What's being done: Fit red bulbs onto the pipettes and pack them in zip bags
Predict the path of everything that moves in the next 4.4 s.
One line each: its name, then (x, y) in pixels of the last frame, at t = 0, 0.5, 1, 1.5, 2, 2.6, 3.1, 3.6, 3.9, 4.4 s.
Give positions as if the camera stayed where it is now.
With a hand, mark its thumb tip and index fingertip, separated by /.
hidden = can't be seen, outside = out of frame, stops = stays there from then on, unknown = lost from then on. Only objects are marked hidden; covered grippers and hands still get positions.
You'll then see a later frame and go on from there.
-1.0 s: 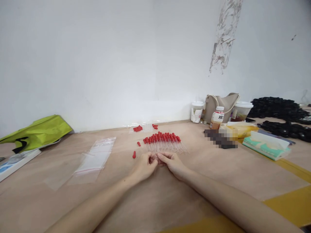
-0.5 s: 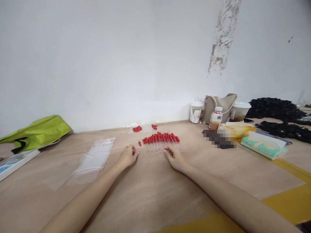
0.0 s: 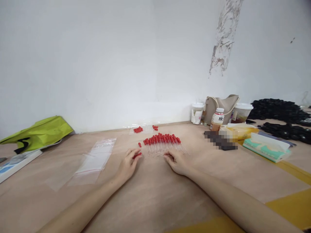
red rubber bulb: (138, 154) (145, 169) (146, 172) (144, 175) (142, 170) (135, 148) (137, 146) (140, 143) stops
clear glass pipette: (164, 155) (154, 168) (154, 171) (154, 173) (151, 170) (139, 162) (141, 156) (143, 151) stops
clear zip bag: (62, 175) (62, 175) (62, 175) (62, 175) (62, 175) (62, 175) (62, 175) (62, 175) (62, 175) (68, 170)
left hand: (139, 156)/(141, 151) (148, 170)/(150, 170) (149, 173)/(152, 176) (150, 176)/(150, 178) (145, 172)/(148, 171) (140, 151)/(139, 150) unknown
right hand: (166, 157)/(164, 157) (159, 168)/(157, 169) (159, 169)/(156, 172) (157, 171)/(158, 176) (157, 170)/(158, 173) (161, 164)/(164, 169) (166, 160)/(168, 165) (164, 168)/(161, 164) (165, 170)/(159, 165) (167, 169)/(161, 164)

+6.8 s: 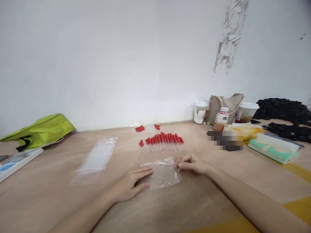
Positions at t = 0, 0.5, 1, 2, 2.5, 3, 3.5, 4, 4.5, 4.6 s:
pipette with red bulb: (183, 144) (183, 143) (186, 149) (162, 173) stops
pipette with red bulb: hidden hidden hidden (182, 144) (183, 143) (190, 143) (184, 154) (175, 162) (164, 171) (164, 172)
right hand: (179, 165)/(180, 170) (183, 143)/(184, 140) (186, 146)/(187, 138) (171, 173)/(168, 169) (183, 142)/(184, 142) (188, 141)/(188, 138) (184, 153)/(189, 148) (177, 161)/(177, 159) (172, 168)/(172, 170) (173, 168)/(170, 171)

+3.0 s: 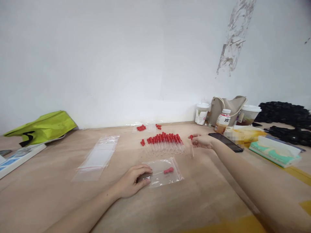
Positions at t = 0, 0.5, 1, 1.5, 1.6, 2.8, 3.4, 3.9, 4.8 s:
red rubber bulb: (143, 142) (143, 142) (143, 142) (143, 142) (143, 142) (142, 142) (173, 156) (198, 148) (181, 162)
clear glass pipette: (146, 150) (146, 150) (146, 150) (146, 150) (146, 150) (146, 150) (164, 158) (188, 153) (171, 165)
pipette with red bulb: (192, 144) (186, 154) (177, 162) (167, 171) stops
left hand: (149, 180)/(154, 173) (150, 180)/(154, 172) (150, 180)/(155, 171) (150, 180)/(155, 171) (150, 181)/(155, 171) (143, 147)/(141, 150) (163, 161)/(166, 160) (148, 174)/(151, 166) (151, 178)/(155, 166)
right hand: (190, 142)/(189, 138) (185, 153)/(190, 148) (179, 161)/(179, 159) (174, 167)/(173, 169) (174, 167)/(171, 171) (182, 159)/(181, 158) (177, 159)/(172, 152) (198, 145)/(199, 146) (180, 162)/(180, 159)

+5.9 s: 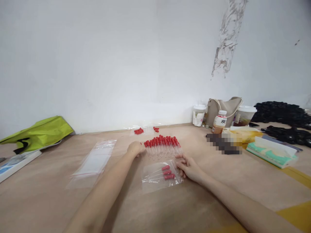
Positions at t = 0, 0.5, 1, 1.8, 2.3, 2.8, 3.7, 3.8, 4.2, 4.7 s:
pipette with red bulb: (151, 152) (166, 158) (190, 154) (175, 165) (167, 170) (161, 170) (161, 170) (161, 170) (161, 170) hidden
pipette with red bulb: hidden hidden hidden (179, 146) (179, 146) (181, 147) (183, 147) (185, 152) (179, 160) (167, 171)
right hand: (175, 164)/(176, 159) (174, 161)/(170, 153) (194, 146)/(196, 151) (178, 165)/(177, 158) (171, 166)/(175, 165) unknown

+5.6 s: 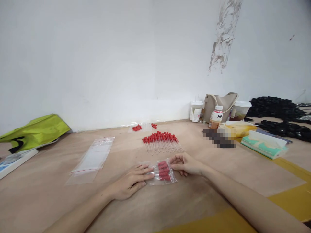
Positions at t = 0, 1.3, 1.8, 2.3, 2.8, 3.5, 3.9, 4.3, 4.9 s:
clear zip bag: (158, 172) (143, 172) (128, 151) (132, 147) stops
clear zip bag: (84, 170) (84, 170) (84, 170) (87, 167) (109, 173) (163, 188) (168, 186) (159, 179) (158, 178)
left hand: (145, 183)/(156, 176) (171, 186)/(165, 167) (127, 158)/(137, 155) (112, 148)/(108, 144) unknown
right hand: (171, 168)/(170, 167) (175, 164)/(176, 163) (177, 164)/(177, 163) (177, 164)/(177, 163) (177, 164)/(177, 163) (177, 155)/(176, 157) (168, 177)/(162, 157) (168, 173)/(168, 158) (169, 172)/(173, 168)

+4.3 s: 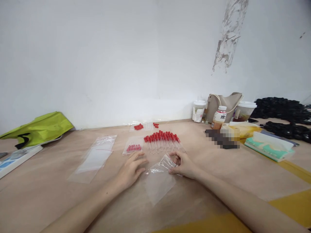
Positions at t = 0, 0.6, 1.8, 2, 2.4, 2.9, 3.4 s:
clear zip bag: (160, 179) (160, 177) (161, 171) (162, 171) (162, 171) (161, 171) (166, 170)
pipette with red bulb: hidden hidden (178, 142) (178, 142) (175, 139) (185, 148) (174, 160)
left hand: (148, 169)/(151, 162) (156, 190)/(159, 164) (147, 184)/(153, 167) (148, 184)/(154, 167) unknown
right hand: (169, 172)/(170, 157) (170, 172)/(174, 167) (178, 161)/(178, 165) (176, 139)/(178, 140) (170, 133)/(172, 134) (190, 135)/(191, 140) (182, 152)/(183, 154)

